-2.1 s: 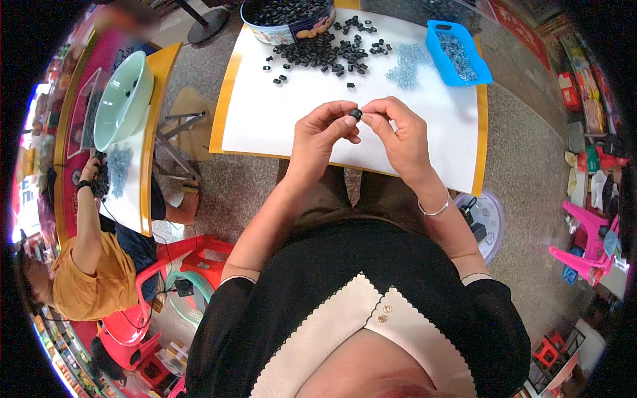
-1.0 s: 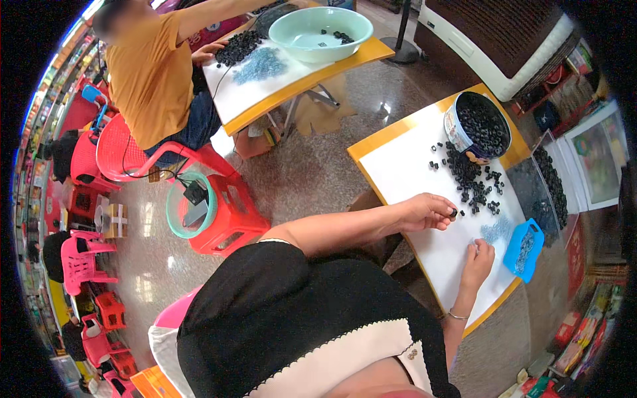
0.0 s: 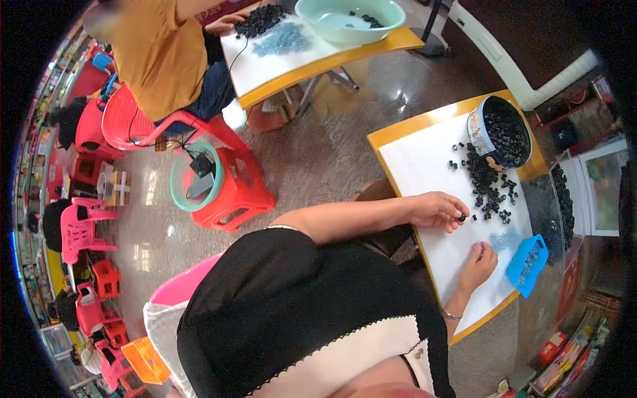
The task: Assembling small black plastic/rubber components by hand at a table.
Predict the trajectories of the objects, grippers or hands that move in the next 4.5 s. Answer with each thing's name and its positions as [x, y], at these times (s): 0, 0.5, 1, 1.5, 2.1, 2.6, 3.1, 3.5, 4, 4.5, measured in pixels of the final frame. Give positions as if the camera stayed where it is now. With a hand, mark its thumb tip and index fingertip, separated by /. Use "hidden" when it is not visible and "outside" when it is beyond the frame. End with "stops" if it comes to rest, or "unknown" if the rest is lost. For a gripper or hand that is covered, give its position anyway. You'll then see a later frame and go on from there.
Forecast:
round black plastic housing: [462, 218] [460, 217] [460, 217] [459, 218] [458, 218] [460, 219] [466, 226] [473, 231] [472, 232] hidden
left hand: [459, 215]/[465, 215] [458, 213]/[465, 215] [457, 215]/[464, 215] [458, 215]/[464, 216] [458, 216]/[463, 217] [459, 216]/[464, 218] [464, 224]/[468, 224] [472, 226]/[475, 227] [474, 228]/[476, 229] [475, 230]/[470, 235]

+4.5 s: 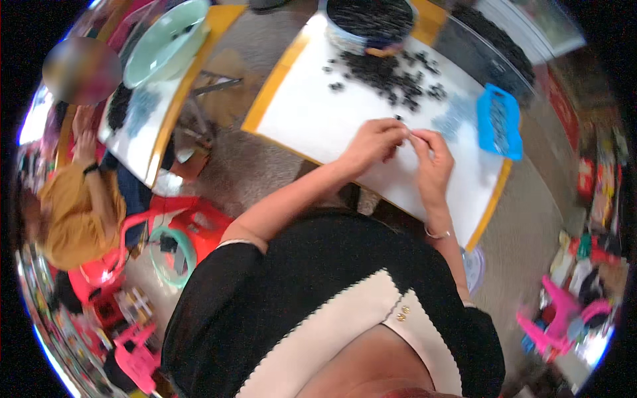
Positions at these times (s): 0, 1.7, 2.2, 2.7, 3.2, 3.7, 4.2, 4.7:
round black plastic housing: hidden [399, 140] [397, 135] [400, 140] [388, 127] [376, 121] [371, 128] [366, 134]
left hand: [405, 132]/[406, 139] [398, 130]/[403, 139] [392, 129]/[405, 130] [391, 135]/[400, 129] [379, 127]/[389, 123] [368, 122]/[378, 113] [362, 128]/[378, 118] [356, 129]/[377, 124]
right hand: [416, 137]/[415, 135] [421, 141]/[423, 134] [417, 141]/[416, 135] [411, 145]/[413, 140] [421, 146]/[422, 140] [433, 136]/[433, 129] [399, 122]/[398, 115] [402, 121]/[403, 114]

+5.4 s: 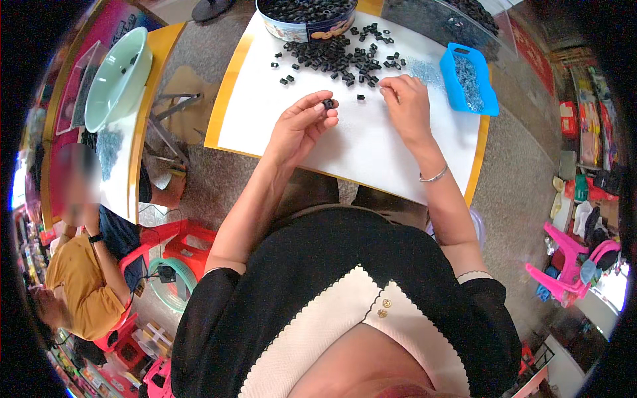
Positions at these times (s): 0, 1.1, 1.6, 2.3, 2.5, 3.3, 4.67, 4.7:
round black plastic housing: [328, 103] [354, 116] [356, 122] [357, 129] [358, 132] [361, 133] [374, 134] [372, 133]
small black plastic insert: [360, 98] [366, 113] hidden hidden hidden hidden [388, 136] [388, 137]
left hand: [320, 104]/[329, 96] [343, 116]/[353, 106] [348, 121]/[356, 112] [360, 128]/[367, 124] [354, 125]/[366, 126] [353, 129]/[367, 128] [368, 133]/[376, 127] [367, 132]/[376, 126]
right hand: [385, 88]/[385, 86] [370, 117]/[367, 107] [368, 124]/[367, 115] [363, 138]/[367, 128] [365, 140]/[368, 126] [368, 140]/[366, 123] [391, 142]/[394, 136] [393, 141]/[395, 135]

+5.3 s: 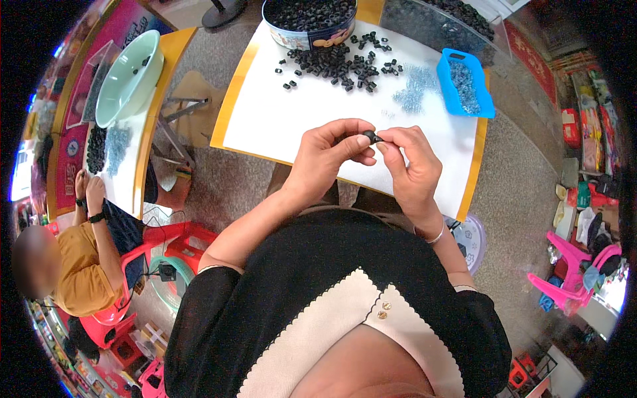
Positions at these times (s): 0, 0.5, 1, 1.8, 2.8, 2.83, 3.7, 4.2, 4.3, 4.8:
left hand: [364, 137]/[371, 129] [351, 141]/[358, 134] [355, 139]/[360, 132] [359, 134]/[368, 135] [356, 118]/[363, 123] [353, 118]/[361, 121] [339, 115]/[352, 116] [304, 95]/[282, 72] [313, 99]/[280, 71] [319, 82]/[285, 57]
right hand: [386, 143]/[384, 134] [377, 151]/[375, 141] [370, 147]/[372, 141] [366, 153]/[366, 133] outside outside [353, 63]/[346, 55] [355, 88]/[345, 75] [363, 100]/[355, 86] [357, 118]/[352, 103]

